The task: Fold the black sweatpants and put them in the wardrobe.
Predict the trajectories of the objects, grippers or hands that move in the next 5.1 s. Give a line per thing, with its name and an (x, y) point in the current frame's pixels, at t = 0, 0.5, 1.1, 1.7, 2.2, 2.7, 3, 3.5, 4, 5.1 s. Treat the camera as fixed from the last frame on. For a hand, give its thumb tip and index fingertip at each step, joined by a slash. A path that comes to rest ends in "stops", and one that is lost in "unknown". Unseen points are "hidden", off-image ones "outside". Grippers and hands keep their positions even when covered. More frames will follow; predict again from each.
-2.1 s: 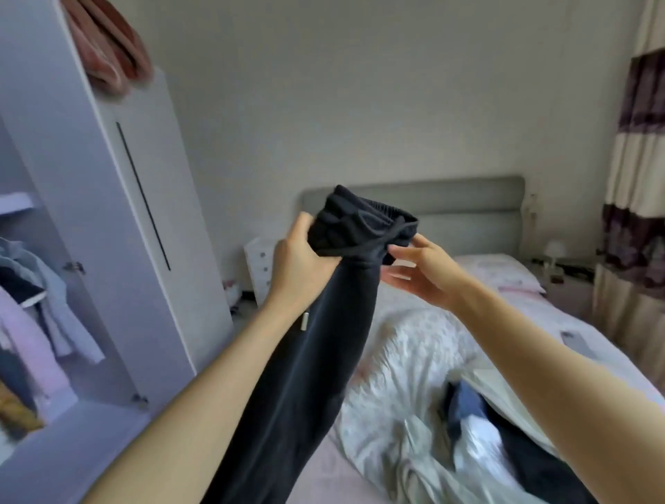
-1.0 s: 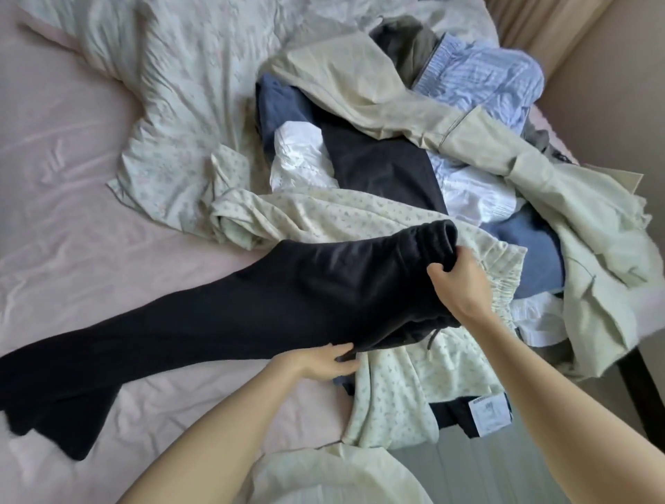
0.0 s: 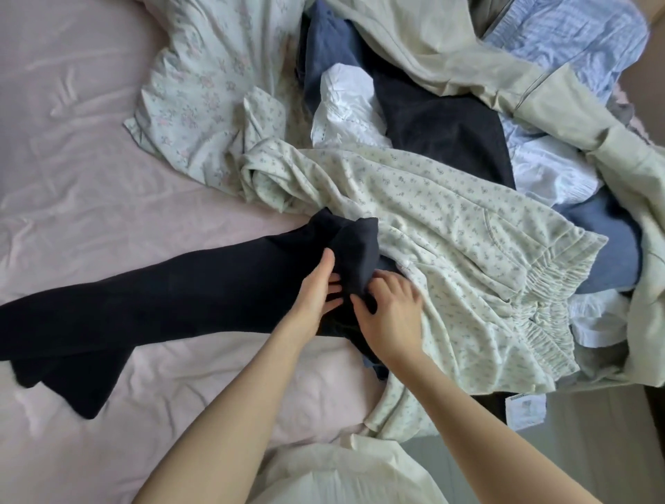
black sweatpants: (229, 293) (202, 295) (170, 299) (162, 303) outside hidden hidden (81, 227) (226, 299) (185, 305)
left hand: (332, 249)/(345, 256) (262, 259)/(258, 258) (200, 262)/(238, 270) (182, 286)/(180, 285) outside unknown
right hand: (358, 299)/(366, 295) (334, 298)/(334, 281) (234, 305)/(244, 278) (208, 288)/(224, 288) outside/(1, 106) unknown

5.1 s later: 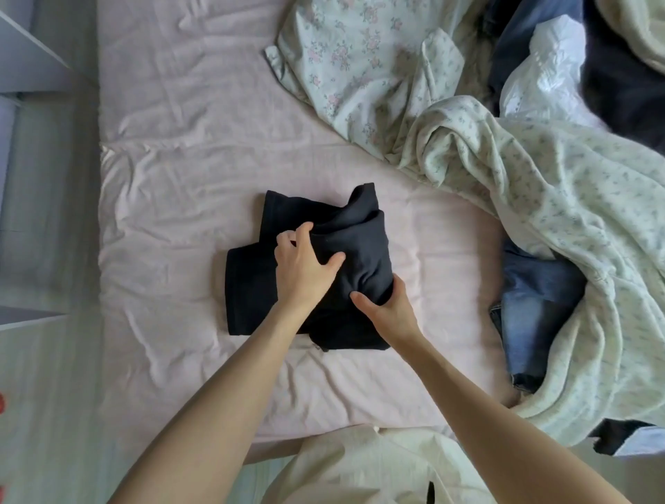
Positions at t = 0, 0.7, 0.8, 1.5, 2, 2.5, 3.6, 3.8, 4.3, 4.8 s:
black sweatpants: (338, 275) (261, 270) (256, 271) (253, 271) (246, 340) outside outside hidden hidden hidden
left hand: (339, 249)/(308, 216) (260, 277)/(255, 246) (274, 279)/(264, 250) (244, 259)/(222, 234) (231, 351)/(198, 322) outside unknown
right hand: (351, 291)/(374, 274) (302, 276)/(293, 251) (290, 269)/(280, 239) (266, 270)/(288, 236) (274, 355)/(277, 328) outside unknown

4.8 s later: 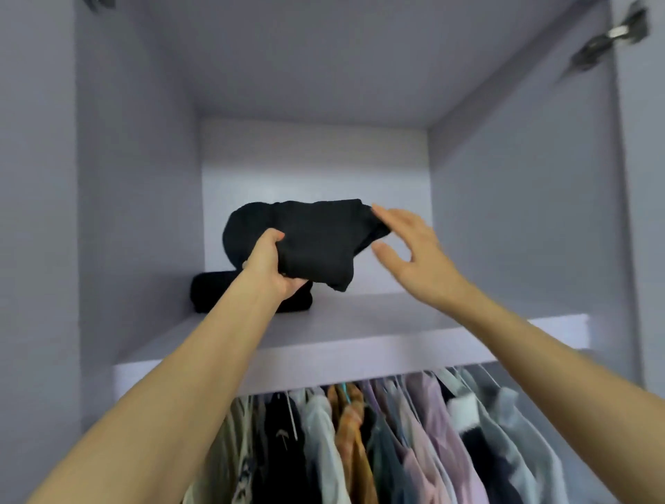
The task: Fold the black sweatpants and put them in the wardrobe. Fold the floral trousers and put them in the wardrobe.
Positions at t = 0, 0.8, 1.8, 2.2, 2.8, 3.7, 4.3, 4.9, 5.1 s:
black sweatpants: (306, 239) (263, 268) (310, 296) hidden hidden hidden hidden hidden hidden
left hand: (298, 237)/(293, 235) (244, 257)/(230, 240) outside/(95, 489) unknown
right hand: (375, 240)/(374, 201) (276, 279)/(268, 252) (238, 435)/(214, 441) unknown

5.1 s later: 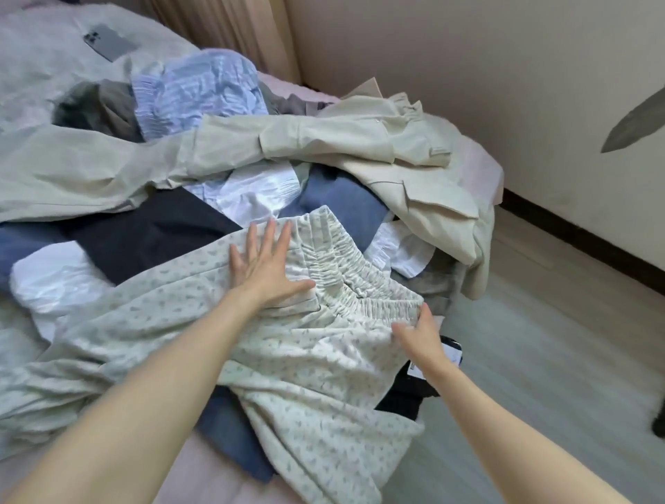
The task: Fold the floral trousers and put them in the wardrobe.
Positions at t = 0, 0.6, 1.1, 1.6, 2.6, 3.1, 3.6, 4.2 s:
cream floral trousers: (281, 338) (298, 366) outside hidden hidden hidden hidden hidden
left hand: (314, 280)/(287, 217) (268, 286)/(265, 307) unknown
right hand: (395, 320)/(422, 298) (421, 310)/(418, 306) outside unknown

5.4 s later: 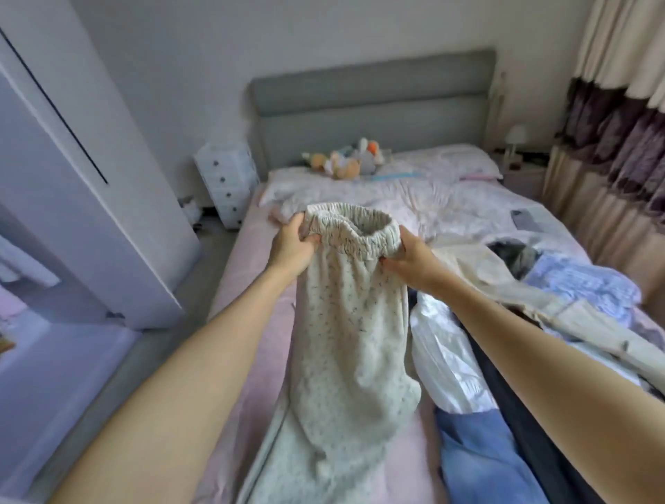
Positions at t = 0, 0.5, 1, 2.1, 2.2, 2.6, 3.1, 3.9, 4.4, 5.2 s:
cream floral trousers: (343, 374) (341, 398) (347, 371) (339, 424) (332, 415) (319, 455) (319, 472) (315, 476) (338, 398) (337, 426)
left hand: (318, 235)/(317, 220) (334, 287)/(347, 301) (352, 309)/(344, 301) (353, 395)/(354, 380) (327, 386)/(329, 382) (317, 413)/(321, 397) (328, 476)/(328, 410) (321, 497)/(315, 433) (331, 386)/(328, 364) (328, 435)/(331, 409)
right hand: (384, 260)/(380, 238) (390, 319)/(383, 305) (383, 325)/(381, 314) (363, 361)/(361, 348) (360, 371)/(355, 352) (342, 470)/(329, 451) (336, 450)/(340, 418) (336, 447)/(347, 441) (360, 358)/(361, 342) (348, 395)/(360, 384)

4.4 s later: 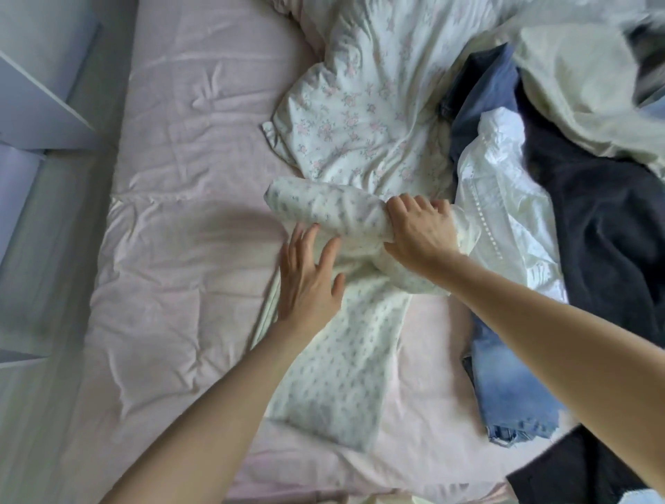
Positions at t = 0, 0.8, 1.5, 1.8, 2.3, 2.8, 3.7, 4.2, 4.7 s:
cream floral trousers: (348, 291) (341, 318) (309, 395) (306, 389) (307, 413) outside hidden hidden hidden
left hand: (337, 276)/(333, 241) (330, 332)/(332, 298) (299, 388)/(278, 343) (312, 383)/(287, 317) (322, 419)/(327, 360) outside/(149, 459) unknown
right hand: (386, 233)/(391, 206) (356, 276)/(372, 259) (326, 433)/(344, 363) (327, 422)/(351, 349) (354, 419)/(369, 356) (279, 482)/(328, 365) unknown

